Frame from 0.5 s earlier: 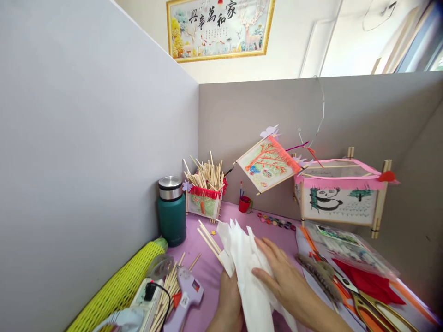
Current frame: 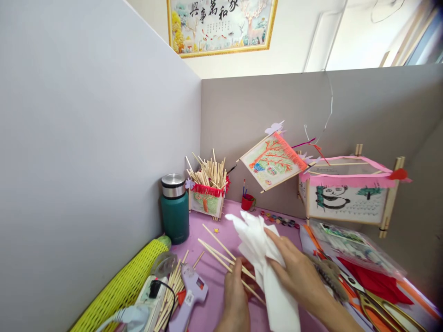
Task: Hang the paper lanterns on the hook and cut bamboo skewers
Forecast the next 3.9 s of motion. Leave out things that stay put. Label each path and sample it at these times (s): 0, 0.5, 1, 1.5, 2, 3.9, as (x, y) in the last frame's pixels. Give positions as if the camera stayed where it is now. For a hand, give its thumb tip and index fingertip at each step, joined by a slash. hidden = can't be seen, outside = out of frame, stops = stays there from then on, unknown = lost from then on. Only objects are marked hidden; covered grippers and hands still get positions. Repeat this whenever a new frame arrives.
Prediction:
white paper scraps: (267, 263) (253, 251) (260, 276) (258, 270) (233, 176) (200, 143)
bunch of bamboo skewers: (230, 263) (236, 266) (231, 253) (232, 251) (227, 251) hidden
left hand: (242, 258)/(249, 262) (249, 258)/(247, 258) (252, 260)/(256, 256) (253, 257)/(257, 257) (237, 256)/(252, 268) unknown
right hand: (275, 256)/(266, 230) (265, 265)/(256, 245) (262, 264)/(254, 250) (260, 277)/(252, 249) (238, 194)/(240, 173) (287, 151)/(283, 142)

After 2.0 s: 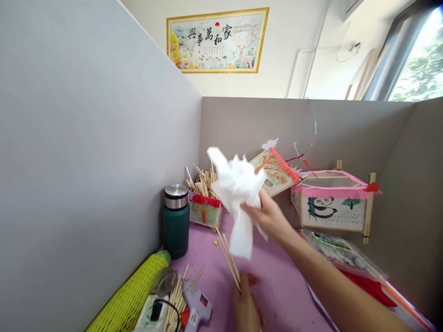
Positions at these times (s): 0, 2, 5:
white paper scraps: (237, 187) (203, 152) (203, 152)
red-trimmed paper lantern with colorful drawings: (275, 172) (264, 174) (277, 159)
right hand: (244, 205)/(244, 184) (283, 165)/(279, 157) (310, 148)/(304, 143)

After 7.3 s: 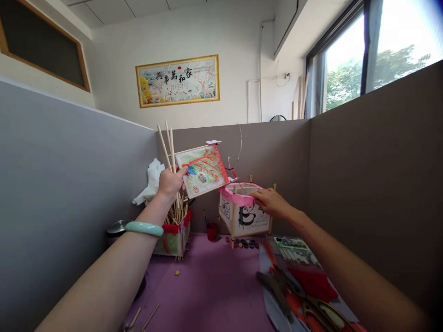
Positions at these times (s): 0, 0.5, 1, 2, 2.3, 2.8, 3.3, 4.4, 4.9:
bunch of bamboo skewers: (170, 159) (172, 156) (206, 197) (201, 222) (192, 230) (192, 272) (193, 282) (194, 296) (205, 301)
red-trimmed paper lantern with colorful drawings: (202, 171) (197, 175) (211, 182) (217, 192) stops
pink-trimmed panda paper lantern: (245, 209) (260, 201) (263, 212) (267, 205) stops
left hand: (189, 168)/(187, 171) (184, 169)/(182, 169) (206, 203)/(206, 198) (208, 228)/(211, 229) (205, 235)/(209, 241) (202, 289)/(209, 302) (200, 296)/(210, 303) (214, 311)/(217, 318) (210, 308)/(217, 312)
right hand: (254, 200)/(248, 198) (268, 188)/(262, 191) (269, 192)/(261, 193) (278, 199)/(264, 189) (242, 227)/(236, 227) (194, 277)/(189, 276) (227, 218)/(228, 214) (197, 284)/(190, 280) (208, 270)/(203, 276)

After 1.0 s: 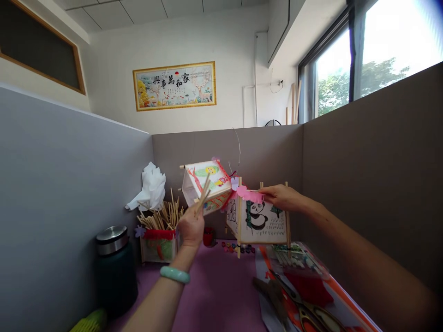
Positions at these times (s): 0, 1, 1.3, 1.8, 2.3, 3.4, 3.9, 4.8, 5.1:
bunch of bamboo skewers: (201, 201) (196, 227) (186, 236) (186, 280) (187, 290) (188, 305) (199, 311) (200, 320) (200, 321)
red-trimmed paper lantern with colorful drawings: (207, 186) (213, 196) stops
left hand: (202, 207)/(201, 202) (203, 233)/(206, 234) (200, 240)/(204, 247) (196, 298)/(203, 312) (194, 306)/(205, 313) (209, 321)/(211, 329) (204, 318)/(212, 322) (202, 318)/(213, 317) (203, 316)/(207, 320)
right hand: (264, 196)/(256, 197) (273, 202)/(259, 193) (238, 231)/(231, 231) (188, 286)/(182, 284) (222, 222)/(224, 218) (191, 293)/(184, 288) (202, 277)/(198, 284) (201, 283)/(207, 295) (203, 282)/(206, 293)

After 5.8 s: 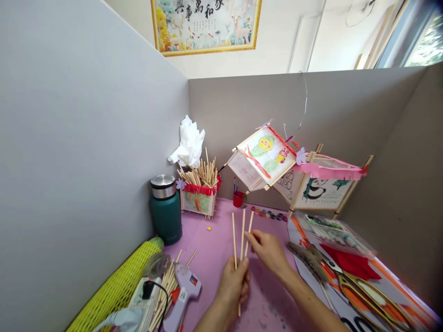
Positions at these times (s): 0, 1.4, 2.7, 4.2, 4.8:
bunch of bamboo skewers: (241, 254) (233, 243) (232, 253) (222, 247) (221, 248)
left hand: (246, 254)/(243, 269) (238, 247)/(244, 260) (236, 247)/(241, 250) (226, 243)/(233, 254) (224, 243)/(232, 251)
right hand: (246, 231)/(251, 243) (190, 165)/(192, 166) (233, 220)/(235, 227) (211, 171)/(211, 172) (218, 181)/(221, 185)

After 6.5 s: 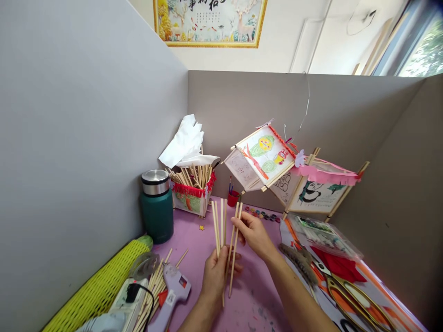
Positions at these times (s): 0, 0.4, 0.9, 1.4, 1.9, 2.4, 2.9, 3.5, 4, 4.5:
bunch of bamboo skewers: (223, 244) (202, 245) (199, 244) (200, 243) (200, 245) (201, 244) (200, 243) (203, 243) (240, 264) (245, 269)
left hand: (226, 245)/(233, 248) (209, 243)/(215, 250) (204, 242)/(210, 248) (204, 243)/(211, 248) (205, 243)/(211, 247) (205, 243)/(211, 247) (205, 243)/(211, 249) (209, 241)/(214, 247) (241, 256)/(246, 265) (251, 268)/(254, 272)
right hand: (234, 217)/(238, 226) (215, 212)/(216, 215) (206, 210)/(208, 208) (205, 208)/(206, 206) (207, 210)/(208, 209) (215, 191)/(212, 191) (198, 170)/(200, 171) (215, 156)/(209, 152) (262, 212)/(263, 218) (259, 216)/(260, 222)

